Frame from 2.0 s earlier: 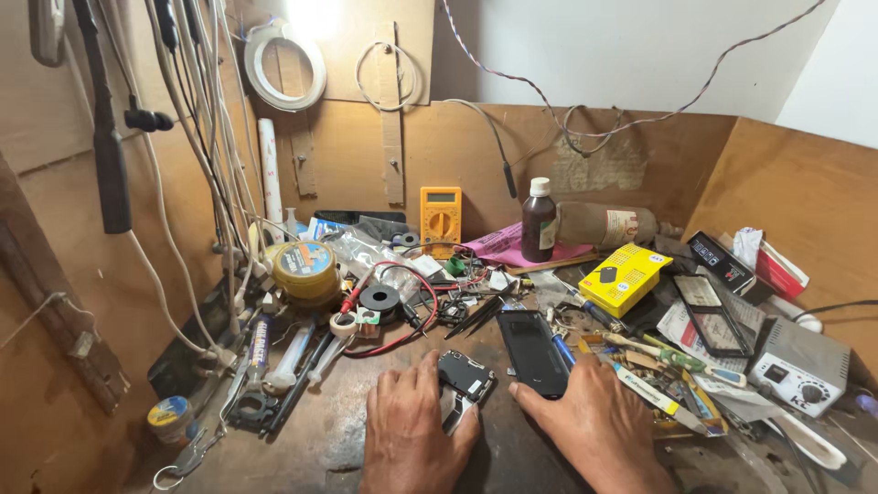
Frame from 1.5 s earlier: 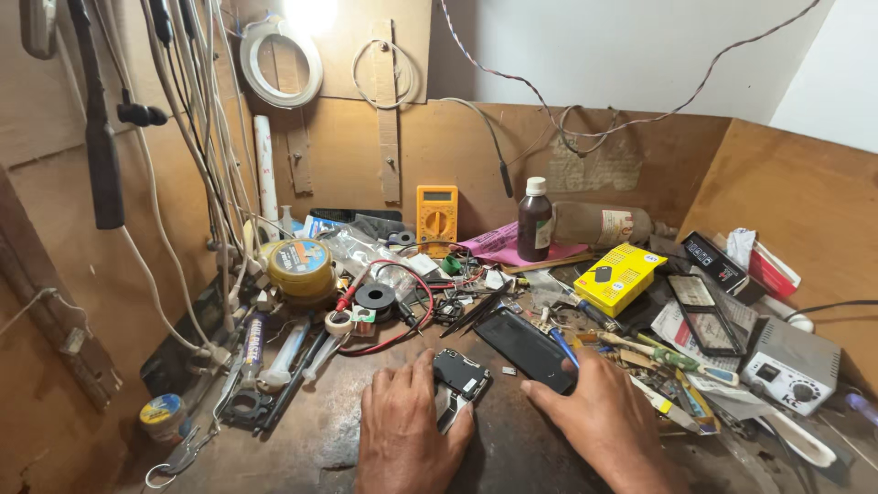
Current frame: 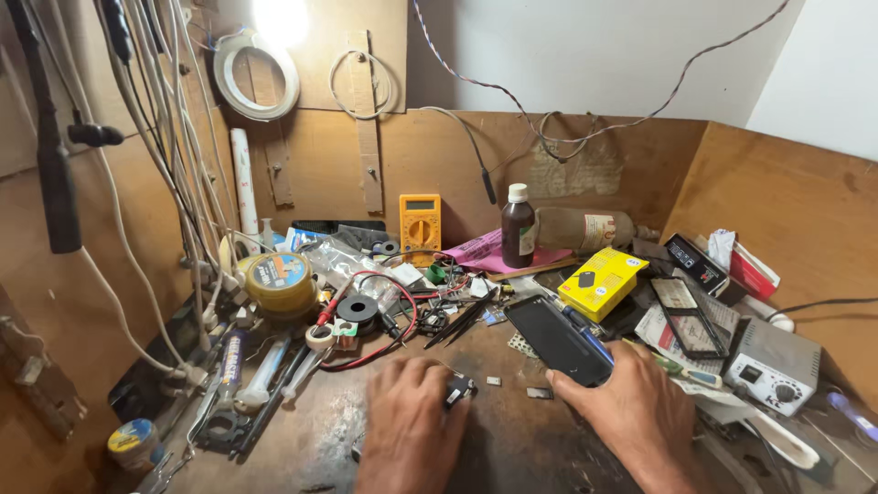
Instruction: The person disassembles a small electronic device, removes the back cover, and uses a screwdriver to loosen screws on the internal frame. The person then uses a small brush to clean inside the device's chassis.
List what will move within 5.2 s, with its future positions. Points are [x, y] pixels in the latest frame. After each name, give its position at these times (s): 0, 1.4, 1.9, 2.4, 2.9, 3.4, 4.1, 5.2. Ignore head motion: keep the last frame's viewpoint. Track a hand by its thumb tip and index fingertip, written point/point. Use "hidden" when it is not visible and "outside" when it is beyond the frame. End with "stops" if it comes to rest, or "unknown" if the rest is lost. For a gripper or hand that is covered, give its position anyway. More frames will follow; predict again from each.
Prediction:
opened smartphone chassis: [450, 394] [403, 420] [403, 420] [403, 420] [450, 391] stops
black phone back cover: [557, 340] [561, 346] [560, 346] [570, 354] [558, 344] [520, 324] [510, 318] [510, 318]
blue precision screwdriver: [594, 343] [601, 356] [600, 358] [602, 360] [600, 353] [547, 325] [521, 337] [519, 340]
left hand: [467, 404]/[449, 368] [535, 395]/[527, 385] [520, 379]/[520, 378] [523, 337]/[531, 309] [464, 406]/[427, 354] [469, 418]/[422, 348] [466, 427]/[416, 347] [463, 417]/[417, 352]
right hand: [555, 378]/[600, 364] [560, 381]/[600, 361] [559, 383]/[604, 361] [558, 384]/[598, 361] [553, 378]/[599, 360] [513, 356]/[566, 343] [517, 352]/[512, 349] [507, 352]/[498, 358]

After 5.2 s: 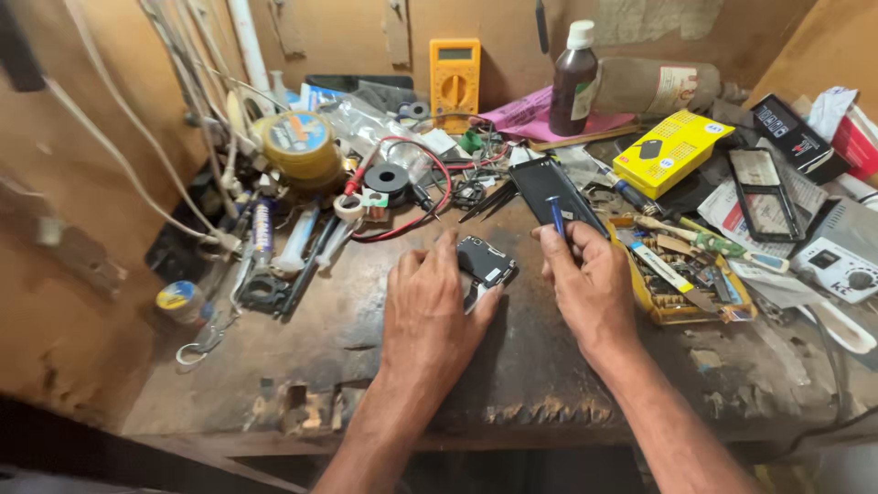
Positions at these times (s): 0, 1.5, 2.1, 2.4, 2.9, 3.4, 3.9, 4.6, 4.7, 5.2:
opened smartphone chassis: [479, 272] [480, 272] [475, 285] [469, 292] [470, 292] [480, 306] [469, 271] [465, 296] stops
blue precision screwdriver: [558, 221] [553, 229] [552, 232] [551, 226] [562, 215] [579, 238] [558, 208] [572, 223] [568, 223] [564, 219]
left hand: [495, 294]/[450, 230] [498, 292]/[456, 227] [499, 296]/[450, 233] [502, 286]/[466, 226] [499, 256]/[489, 239] [491, 261]/[492, 248] [480, 240]/[464, 215] [482, 262]/[479, 235] stops
right hand: [545, 232]/[533, 238] [541, 241]/[532, 235] [543, 248]/[538, 239] [543, 243]/[538, 238] [555, 229]/[538, 232] [584, 215]/[562, 229] [567, 193]/[553, 199] [571, 215]/[576, 207] [565, 217]/[579, 207] [552, 218]/[585, 191]

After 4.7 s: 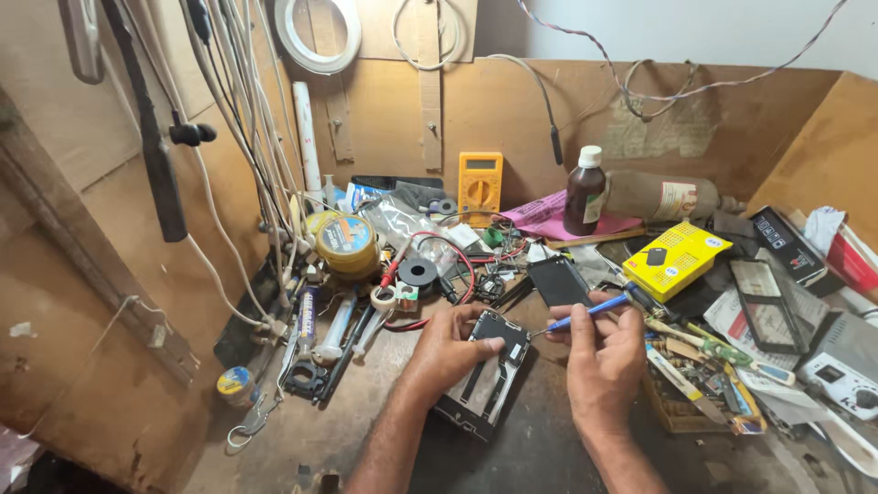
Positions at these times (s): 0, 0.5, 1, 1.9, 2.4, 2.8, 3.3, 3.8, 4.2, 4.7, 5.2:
opened smartphone chassis: [486, 375] [487, 374] [486, 376] [485, 375] [485, 375] [485, 374] [485, 375] [476, 377] [488, 379] [499, 384] [502, 386]
blue precision screwdriver: [582, 313] [578, 311] [559, 314] [561, 317] [562, 319] [566, 318] [564, 319] [592, 314] [586, 312] [570, 305] [545, 295]
left hand: [499, 344]/[495, 315] [502, 347]/[499, 318] [504, 346]/[503, 320] [502, 347]/[501, 321] [502, 347]/[499, 316] [502, 345]/[497, 314] [501, 345]/[498, 315] [491, 342]/[485, 315] [503, 350]/[506, 328] [517, 357]/[519, 337] [518, 359]/[520, 343]
right hand: [579, 308]/[592, 298] [567, 310]/[598, 286] [546, 318]/[578, 272] [550, 319]/[582, 274] [552, 317]/[581, 278] [560, 313]/[589, 274] [564, 320]/[594, 271] [588, 321]/[639, 283] [563, 323]/[633, 278] [549, 318]/[608, 269] [525, 307]/[575, 257]

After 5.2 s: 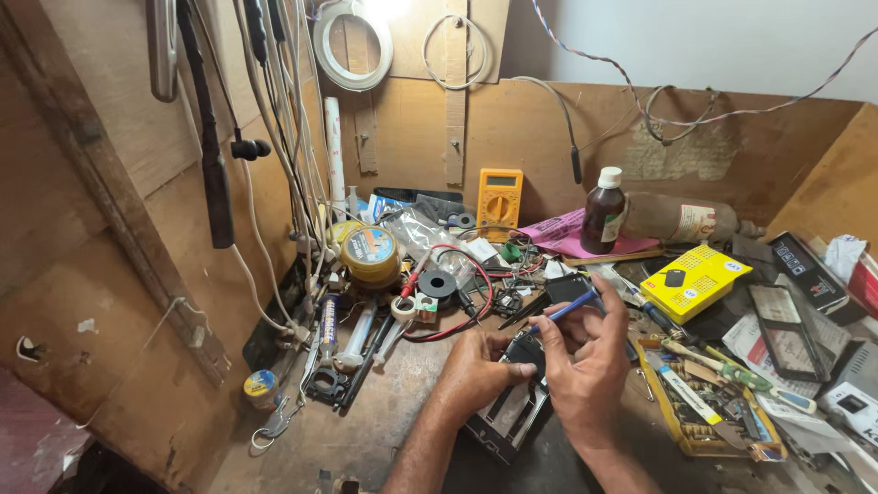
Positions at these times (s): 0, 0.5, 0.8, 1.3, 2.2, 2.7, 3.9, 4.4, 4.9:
blue precision screwdriver: [562, 312] [547, 315] [567, 321] [533, 329] [543, 333] [594, 330] [557, 337] [592, 323] [571, 322]
left hand: [532, 374]/[533, 358] [531, 375]/[530, 354] [531, 374]/[533, 355] [525, 374]/[529, 356] [529, 374]/[526, 361] [527, 368]/[532, 342] [521, 364]/[525, 333] stops
right hand: [541, 322]/[593, 274] [530, 330]/[567, 283] [547, 334]/[602, 285] [516, 345]/[552, 294] [528, 345]/[565, 293] [574, 338]/[636, 292] [536, 351]/[571, 302] [576, 330]/[627, 282] [550, 336]/[586, 285]

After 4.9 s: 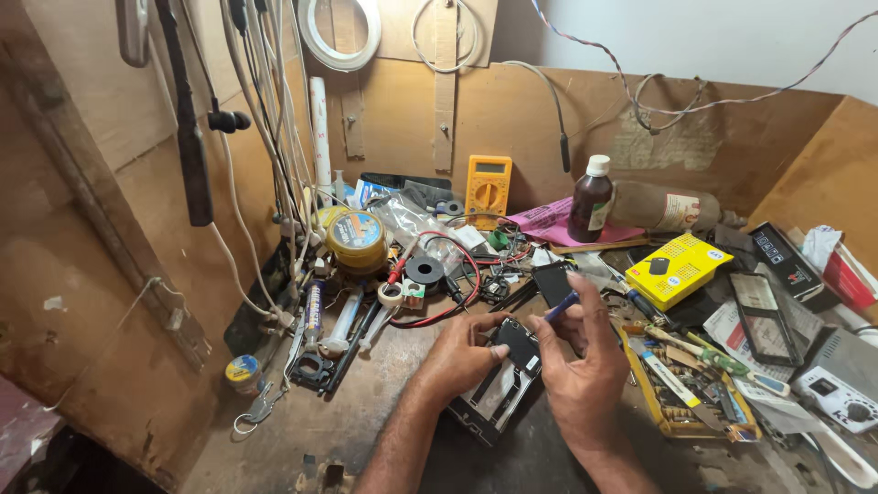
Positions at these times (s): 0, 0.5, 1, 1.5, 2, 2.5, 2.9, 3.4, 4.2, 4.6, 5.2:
blue precision screwdriver: [557, 309] [578, 301] [559, 289] [550, 291] [540, 294] [556, 294] [545, 294] stops
left hand: [505, 354]/[510, 318] [508, 354]/[511, 317] [510, 356]/[507, 326] [512, 357]/[513, 334] [512, 358]/[520, 323] [512, 359]/[522, 335] [509, 361]/[519, 346] [512, 357]/[517, 344] [509, 359]/[516, 342] [510, 356]/[519, 331] [510, 359]/[519, 334]
right hand: [536, 323]/[573, 273] [559, 307]/[618, 268] [540, 297]/[593, 252] [532, 300]/[579, 254] [524, 305]/[558, 256] [533, 302]/[587, 258] [523, 308]/[569, 258] [530, 294]/[566, 251] [531, 300]/[553, 258] [537, 293]/[555, 247] [547, 287]/[566, 247]

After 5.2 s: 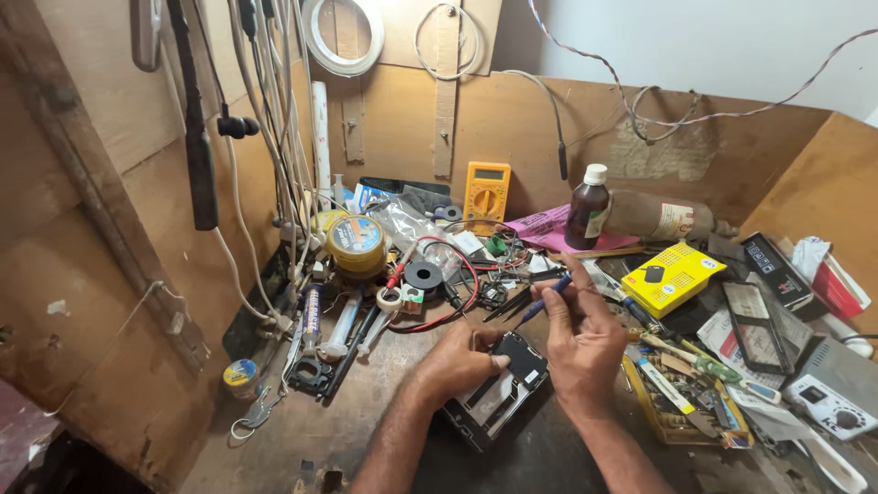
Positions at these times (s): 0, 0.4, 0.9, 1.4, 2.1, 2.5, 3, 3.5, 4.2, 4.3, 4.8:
right hand: [544, 293]/[563, 253] [539, 298]/[565, 257] [527, 315]/[561, 269] [525, 319]/[555, 272] [536, 317]/[571, 266] [529, 320]/[566, 274] [525, 326]/[571, 267] [525, 324]/[564, 267] [536, 309]/[567, 254] [533, 307]/[563, 258] [528, 306]/[564, 255]

